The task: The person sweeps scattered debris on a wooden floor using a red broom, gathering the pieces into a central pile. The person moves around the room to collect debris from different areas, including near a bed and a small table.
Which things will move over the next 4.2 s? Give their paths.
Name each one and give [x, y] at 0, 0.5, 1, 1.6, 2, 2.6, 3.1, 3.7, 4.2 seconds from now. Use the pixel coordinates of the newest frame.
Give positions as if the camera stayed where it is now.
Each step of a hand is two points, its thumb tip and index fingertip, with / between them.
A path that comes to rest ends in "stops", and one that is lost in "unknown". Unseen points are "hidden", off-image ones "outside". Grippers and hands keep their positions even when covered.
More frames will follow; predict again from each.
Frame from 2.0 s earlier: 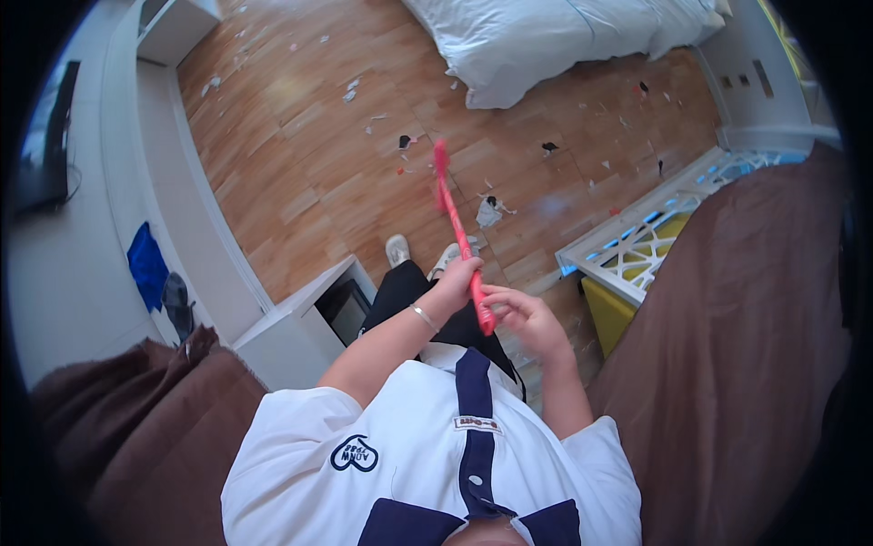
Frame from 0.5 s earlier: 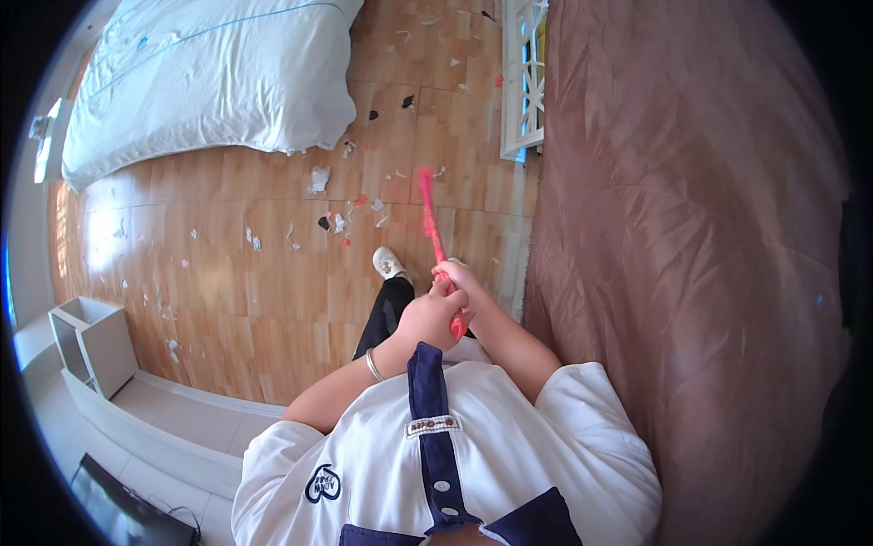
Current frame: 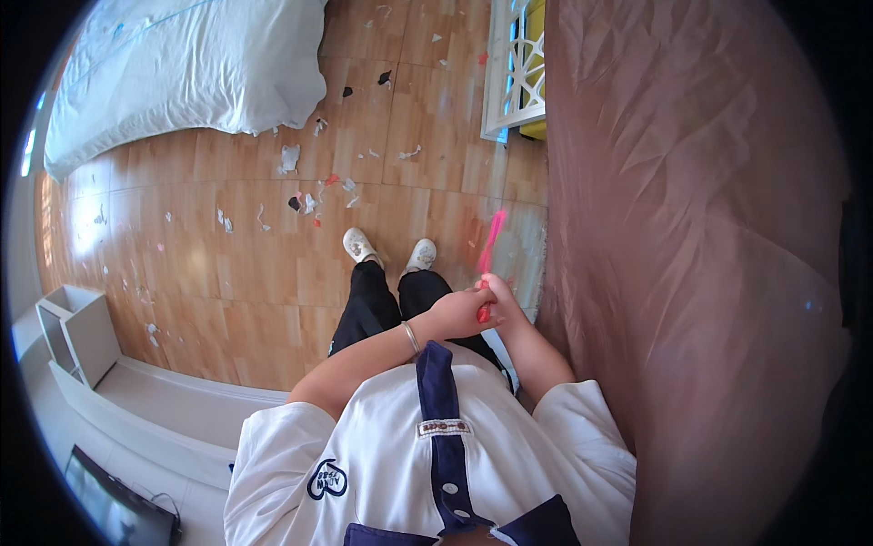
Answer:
red broom: [487, 257] [454, 224] [499, 159] [391, 73] [372, 19] outside outside outside outside
left hand: [497, 320]/[491, 304] [528, 306]/[511, 297] [532, 203]/[519, 202] [450, 127]/[438, 123] [440, 65]/[430, 56] outside outside outside outside
right hand: [483, 273]/[481, 280] [472, 249]/[474, 254] [500, 183]/[503, 189] [406, 113]/[407, 113] [389, 52]/[386, 55] [456, 21]/[455, 24] outside outside outside

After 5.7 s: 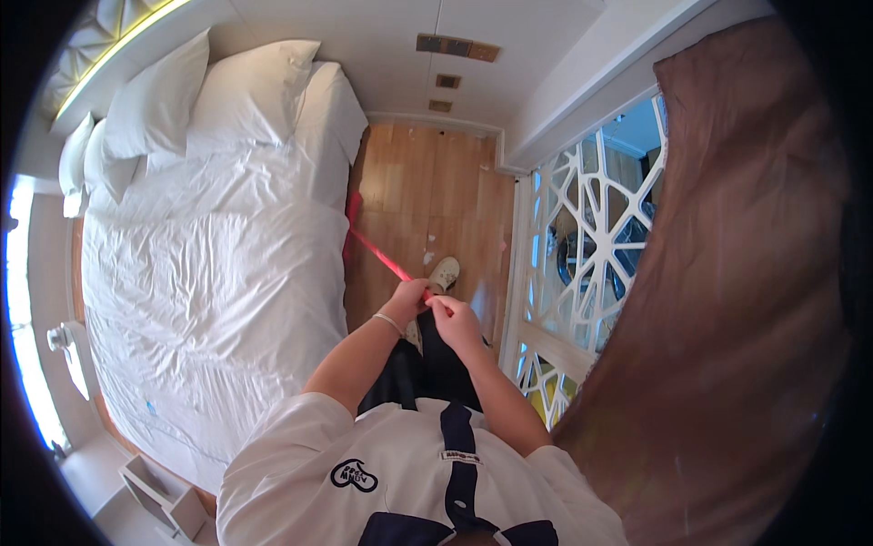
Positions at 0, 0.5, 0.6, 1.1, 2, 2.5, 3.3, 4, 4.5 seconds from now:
red broom: [383, 258] [409, 159] [405, 152] [414, 104] [468, 82] [494, 102] [502, 109] [540, 156] [545, 187]
left hand: [433, 280]/[431, 283] [447, 201]/[447, 207] [434, 184]/[432, 187] [438, 137]/[439, 143] [479, 127]/[476, 134] [479, 149]/[473, 154] [491, 151]/[482, 150] [516, 195]/[511, 194] [531, 229]/[532, 229]
right hand: [437, 301]/[432, 301] [464, 200]/[458, 202] [449, 182]/[444, 185] [456, 107]/[451, 115] [486, 102]/[479, 108] [492, 120]/[483, 122] [503, 131]/[497, 133] [533, 170]/[527, 173] [545, 231]/[534, 227]

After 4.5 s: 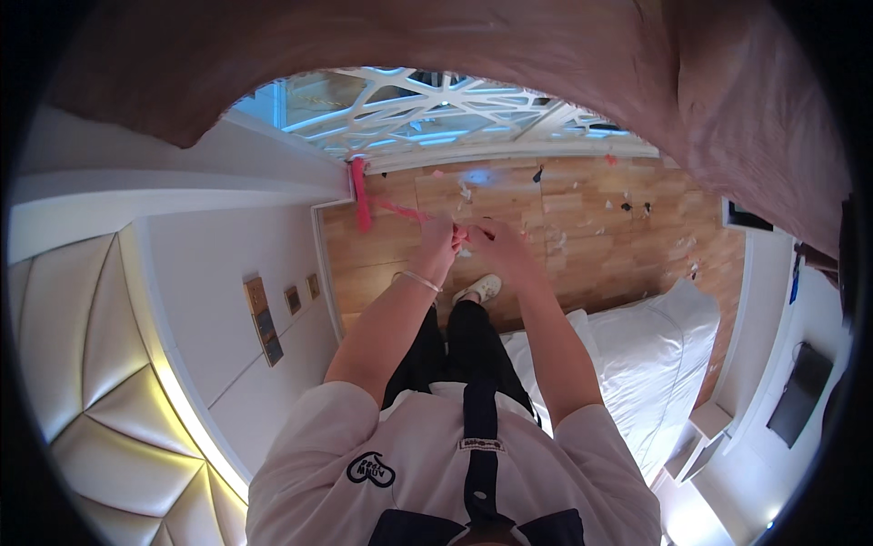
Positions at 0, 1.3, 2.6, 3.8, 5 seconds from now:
red broom: [404, 212] [534, 242] [573, 289] [522, 326] [658, 273]
left hand: [452, 207]/[453, 209] [559, 276]/[556, 283] [569, 319]/[566, 331] [540, 343]/[537, 355] [641, 287]/[635, 295]
right hand: [472, 224]/[466, 230] [580, 299]/[579, 293] [585, 364]/[591, 354] [566, 376]/[564, 370] [680, 319]/[679, 312]

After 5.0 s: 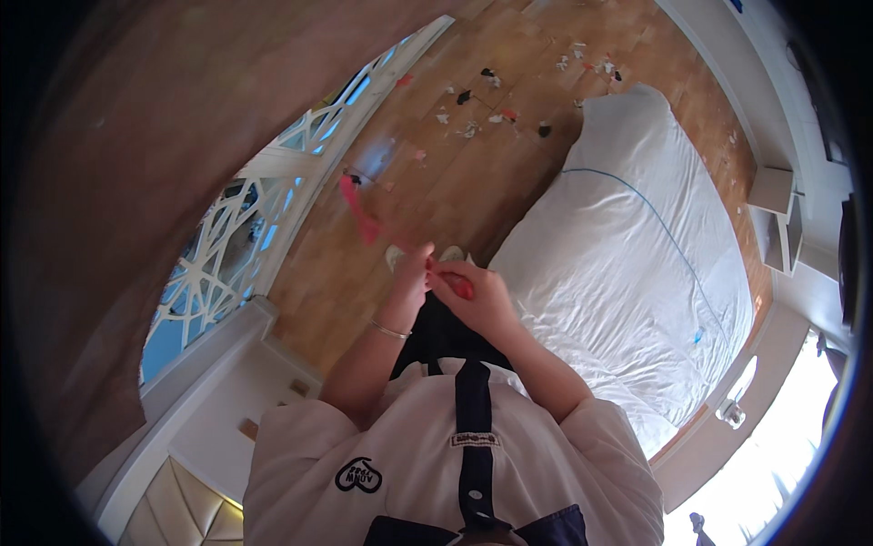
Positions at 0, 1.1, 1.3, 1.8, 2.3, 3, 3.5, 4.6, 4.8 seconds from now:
red broom: [391, 238] [333, 179] [345, 164] [435, 119] [396, 196] [598, 93] [481, 97] [511, 34] [574, 39]
left hand: [426, 242]/[426, 258] [373, 191]/[365, 198] [393, 174]/[382, 179] [445, 172]/[439, 186] [435, 219]/[435, 228] [613, 132]/[614, 143] [503, 123]/[502, 130] [537, 78]/[533, 82] [580, 77]/[576, 82]
right hand: [439, 281]/[439, 268] [368, 192]/[372, 188] [389, 172]/[392, 167] [422, 207]/[427, 194] [455, 223]/[452, 214] [641, 151]/[638, 137] [539, 122]/[534, 119] [564, 56]/[565, 61] [605, 53]/[607, 57]

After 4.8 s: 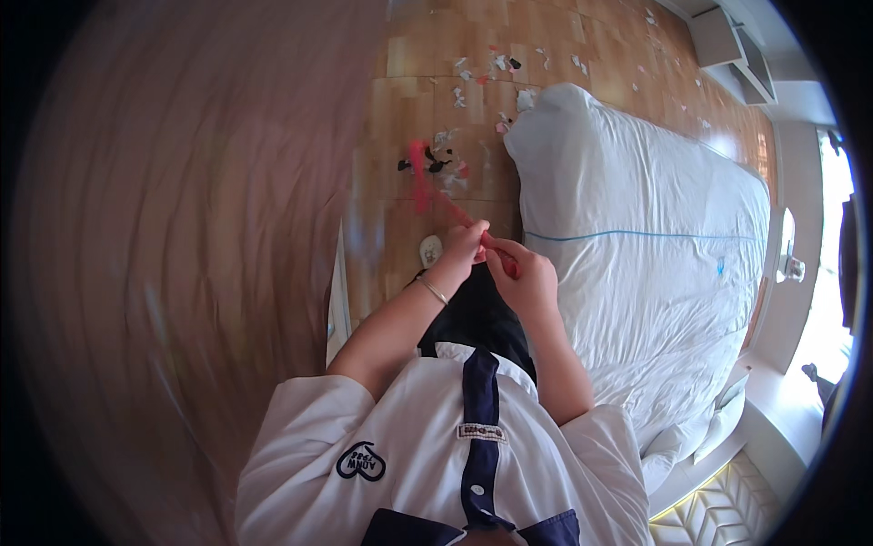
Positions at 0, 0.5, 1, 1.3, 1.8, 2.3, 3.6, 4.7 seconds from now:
red broom: [453, 209] [408, 190] [520, 108] [489, 144] [543, 63] [499, 102] [506, 95] [555, 2]
left hand: [484, 222]/[483, 237] [436, 198]/[433, 210] [540, 142]/[542, 154] [515, 173]/[512, 179] [540, 109]/[536, 114] [487, 131]/[486, 138] [491, 80]/[489, 72] outside
right hand: [490, 254]/[495, 244] [457, 207]/[457, 204] [577, 136]/[576, 138] [551, 151]/[549, 149] [548, 130]/[556, 111] [486, 127]/[477, 129] [475, 111]/[468, 111] [537, 26]/[537, 29]

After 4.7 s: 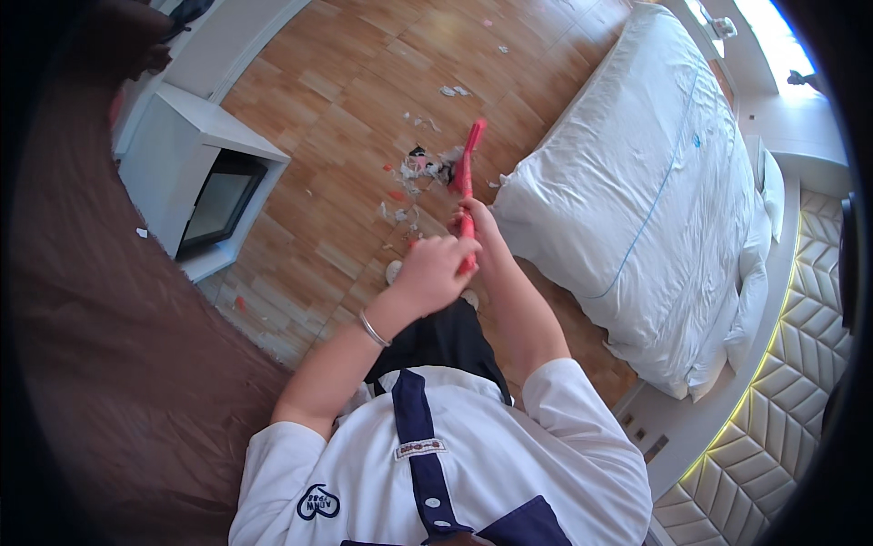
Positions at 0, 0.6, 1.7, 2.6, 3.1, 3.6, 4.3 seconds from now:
red broom: [467, 188] [487, 170] [452, 256] [327, 244] [289, 146] [262, 197] [326, 156]
left hand: [473, 267]/[475, 250] [504, 253]/[507, 237] [482, 213]/[484, 214] [355, 229]/[358, 235] [332, 167]/[333, 175] [302, 193]/[303, 201] [382, 171]/[387, 179]
right hand: [458, 201]/[462, 205] [475, 196]/[481, 189] [518, 197]/[504, 211] [374, 238]/[369, 229] [316, 190]/[314, 179] [294, 189]/[294, 184] [377, 163]/[378, 156]

